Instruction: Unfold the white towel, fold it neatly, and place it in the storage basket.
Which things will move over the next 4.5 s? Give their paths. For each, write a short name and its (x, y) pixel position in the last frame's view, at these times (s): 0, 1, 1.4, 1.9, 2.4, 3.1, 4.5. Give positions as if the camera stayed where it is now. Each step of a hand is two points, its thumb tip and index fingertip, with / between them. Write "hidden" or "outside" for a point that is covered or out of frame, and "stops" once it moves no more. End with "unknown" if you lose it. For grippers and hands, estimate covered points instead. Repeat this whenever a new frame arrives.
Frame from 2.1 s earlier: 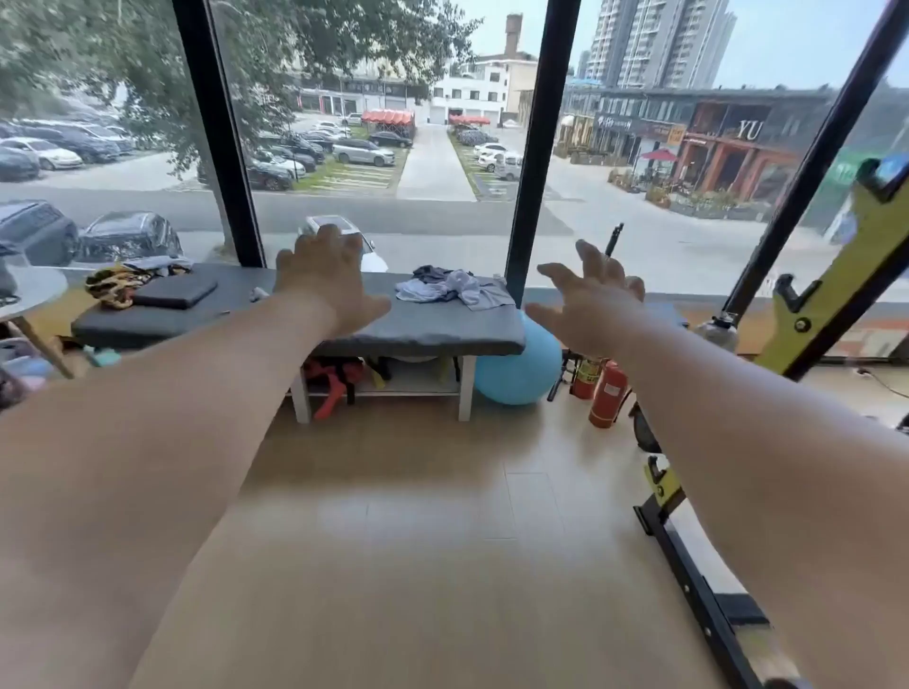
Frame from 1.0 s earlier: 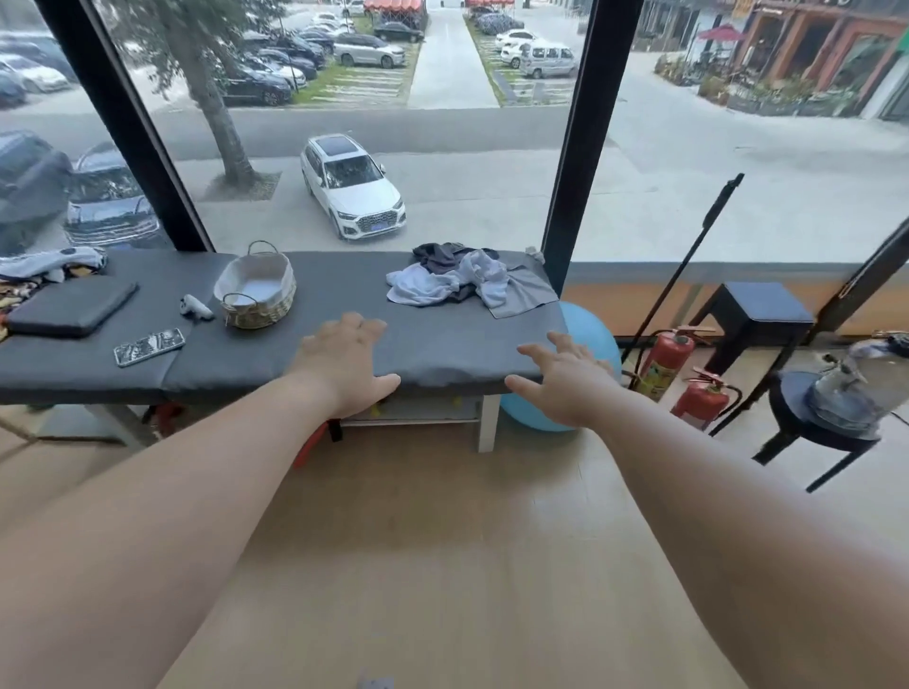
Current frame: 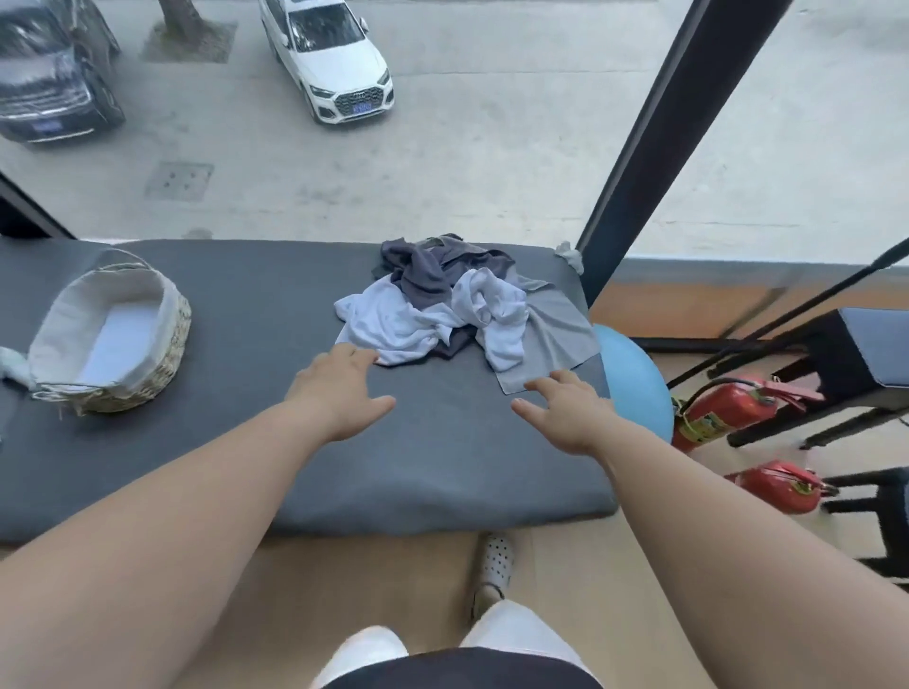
white towel: (491, 311) (488, 301) (483, 283) (473, 292) (454, 364) (340, 503) (385, 472)
left hand: (392, 396)/(374, 355) (436, 328)/(435, 310) (449, 292)/(456, 291) (468, 253)/(470, 263) (378, 281)/(376, 294) (168, 460)/(151, 493) (376, 424)/(352, 387)
right hand: (515, 400)/(526, 384) (452, 317)/(458, 324) (459, 290)/(444, 283) (483, 296)/(482, 295) (571, 361)/(561, 363) (486, 509)/(494, 500) (426, 427)/(447, 394)

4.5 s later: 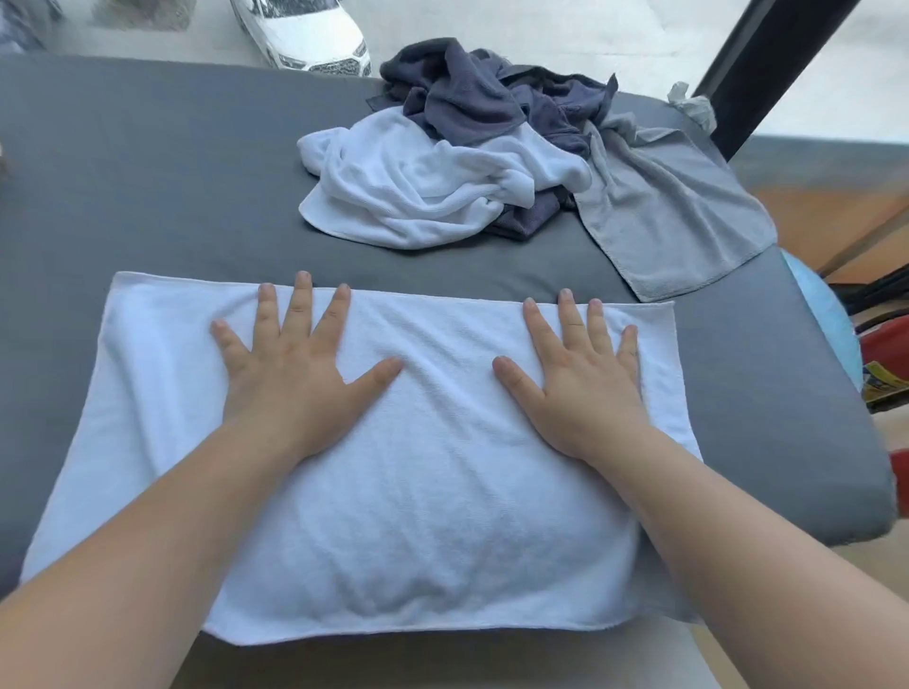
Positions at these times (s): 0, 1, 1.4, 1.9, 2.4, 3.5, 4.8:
white towel: (405, 462) (429, 428) (426, 436) (447, 428) (388, 402) (499, 470) (524, 462)
left hand: (394, 355)/(339, 284) (402, 321)/(350, 255) (218, 352)/(165, 300) (77, 497)/(49, 533) (46, 534)/outside (446, 507)/(445, 519) (404, 456)/(372, 490)
right hand: (501, 360)/(533, 299) (662, 279)/(670, 276) (409, 391)/(432, 316) (227, 409)/(260, 320) (20, 422)/(46, 362) (415, 305)/(404, 276) (420, 338)/(428, 289)

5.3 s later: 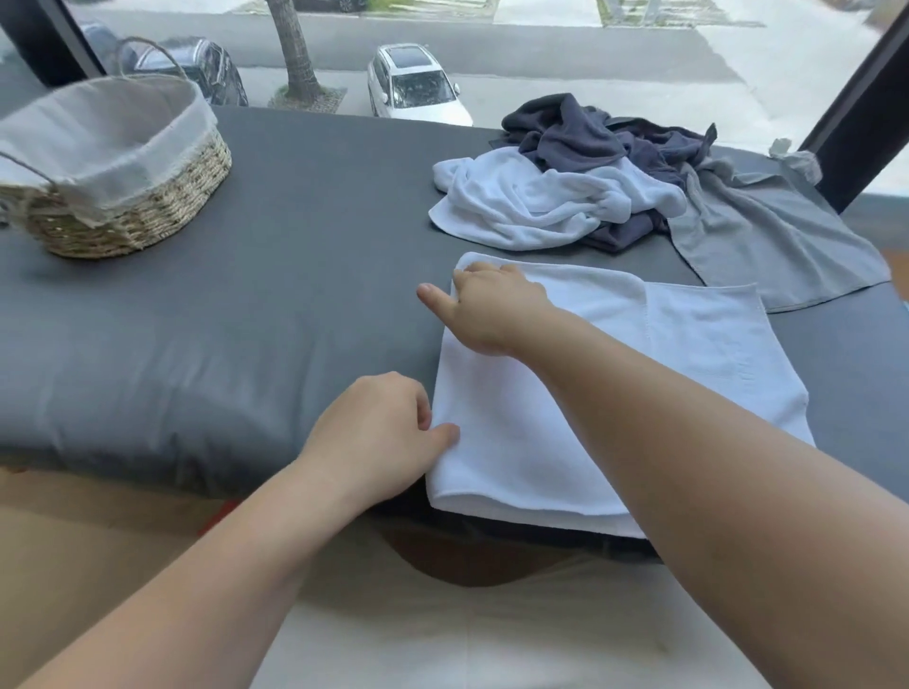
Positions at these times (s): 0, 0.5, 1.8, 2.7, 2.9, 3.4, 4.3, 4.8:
white towel: (582, 405) (535, 401) (422, 346) (450, 346) (448, 346) (459, 350) (463, 353) (466, 365)
left hand: (451, 420)/(410, 437) (381, 416)/(355, 426) (433, 428)/(433, 419) (555, 443)/(556, 446) (548, 448)/(554, 450) (581, 471)/(582, 478) (478, 431)/(426, 337) (461, 294)/(433, 244)
right hand: (425, 287)/(465, 307) (395, 282)/(441, 295) (454, 283)/(467, 258) (569, 300)/(553, 254) (571, 300)/(558, 249) (590, 323)/(588, 283) (482, 479)/(508, 364) (501, 302)/(533, 262)

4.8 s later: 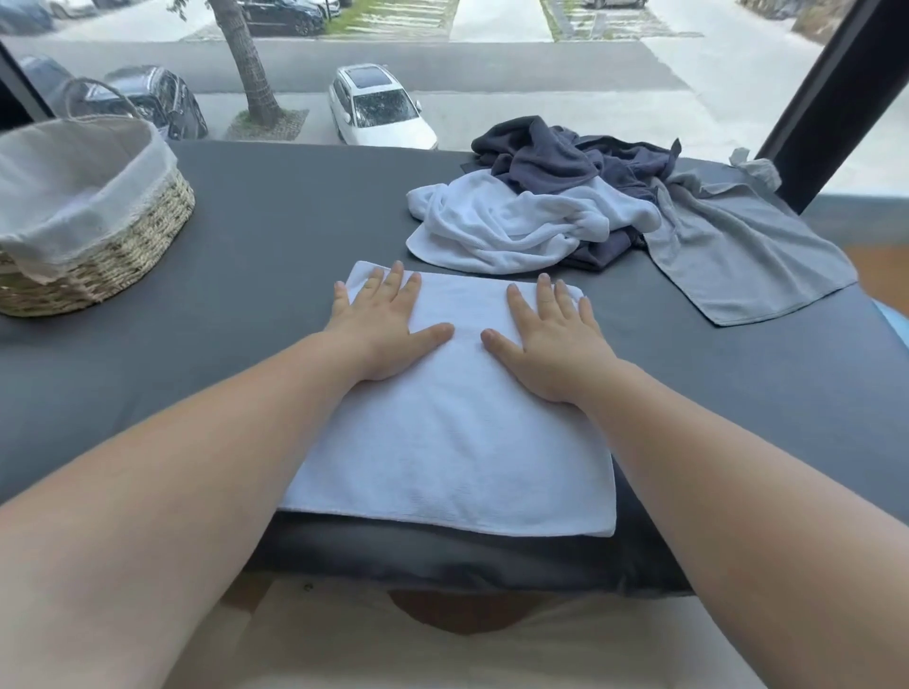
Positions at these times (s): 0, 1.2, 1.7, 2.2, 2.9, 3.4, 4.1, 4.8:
white towel: (457, 398) (470, 369) (472, 394) (468, 399) (470, 401) (475, 403) (474, 399) (469, 397)
left hand: (447, 326)/(413, 275) (354, 281)/(358, 280) (324, 437)/(343, 430) (313, 443)/(332, 443) (445, 400)/(418, 333) (438, 413)/(380, 325) (362, 364)/(315, 334) (356, 370)/(344, 370)
right hand: (489, 331)/(516, 286) (567, 293)/(567, 287) (600, 418)/(589, 414) (609, 458)/(587, 459) (454, 400)/(463, 341) (517, 404)/(564, 336) (417, 394)/(463, 326) (417, 394)/(467, 326)

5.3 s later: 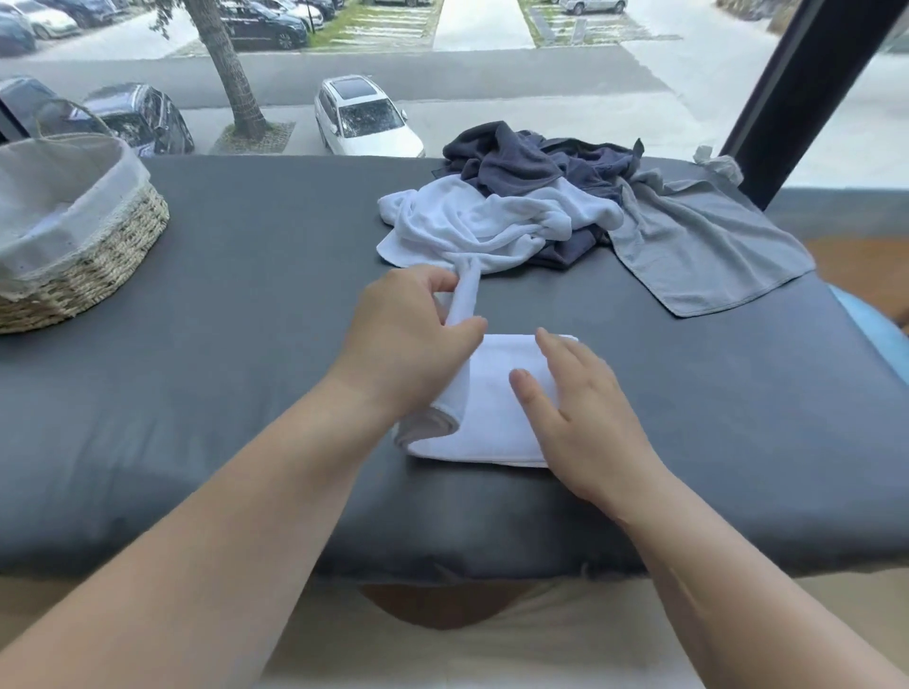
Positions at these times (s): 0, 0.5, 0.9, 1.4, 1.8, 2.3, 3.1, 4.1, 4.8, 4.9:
white towel: (483, 395) (531, 387) (516, 390) (526, 392) (534, 388) (530, 396) (496, 422) (492, 369) (490, 391) (496, 393)
left hand: (476, 315)/(470, 290) (537, 353)/(554, 327) (535, 409)/(487, 316) (573, 404)/(520, 313) (587, 398)/(524, 313) (586, 424)/(520, 333) (467, 421)/(433, 343) (455, 358)/(457, 337) (483, 420)/(459, 346) (503, 396)/(481, 316)
right hand: (518, 369)/(541, 325) (556, 364)/(549, 361) (539, 376)/(560, 379) (577, 360)/(585, 388) (591, 379)/(600, 372) (555, 392)/(541, 341) (525, 399)/(535, 376) (530, 369)/(534, 323) (519, 474)/(526, 387) (514, 478)/(523, 392)

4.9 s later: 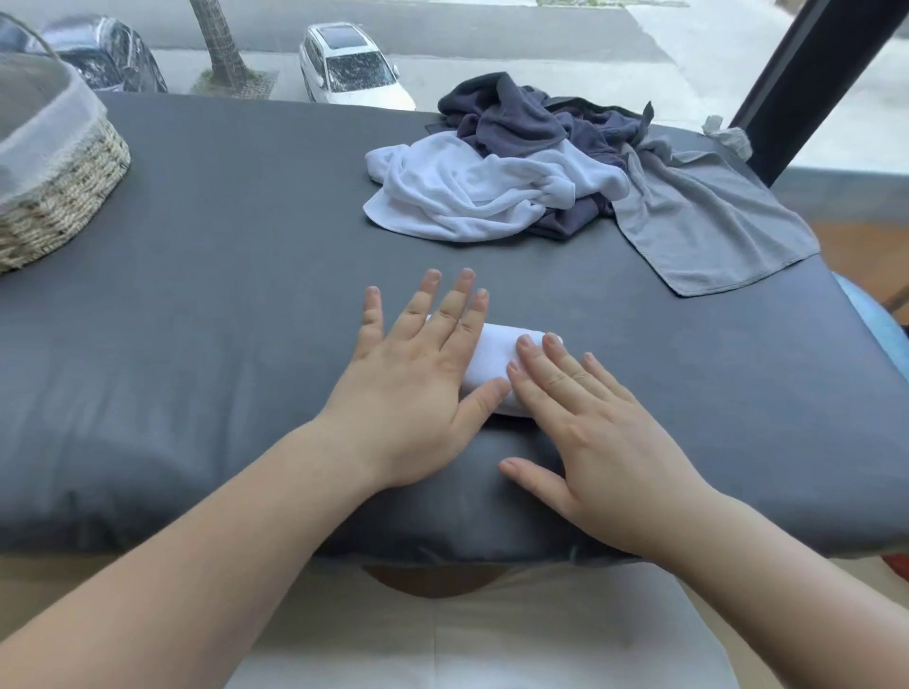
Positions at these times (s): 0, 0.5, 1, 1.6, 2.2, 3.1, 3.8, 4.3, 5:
white towel: (490, 369) (479, 368) (495, 368) (519, 308) hidden hidden outside outside outside
left hand: (500, 374)/(478, 285) (515, 395)/(486, 306) (494, 363)/(477, 300) (510, 310)/(463, 287) unknown
right hand: (506, 459)/(518, 369) (491, 353)/(508, 277) (510, 370)/(513, 304) (542, 324)/(533, 243) unknown

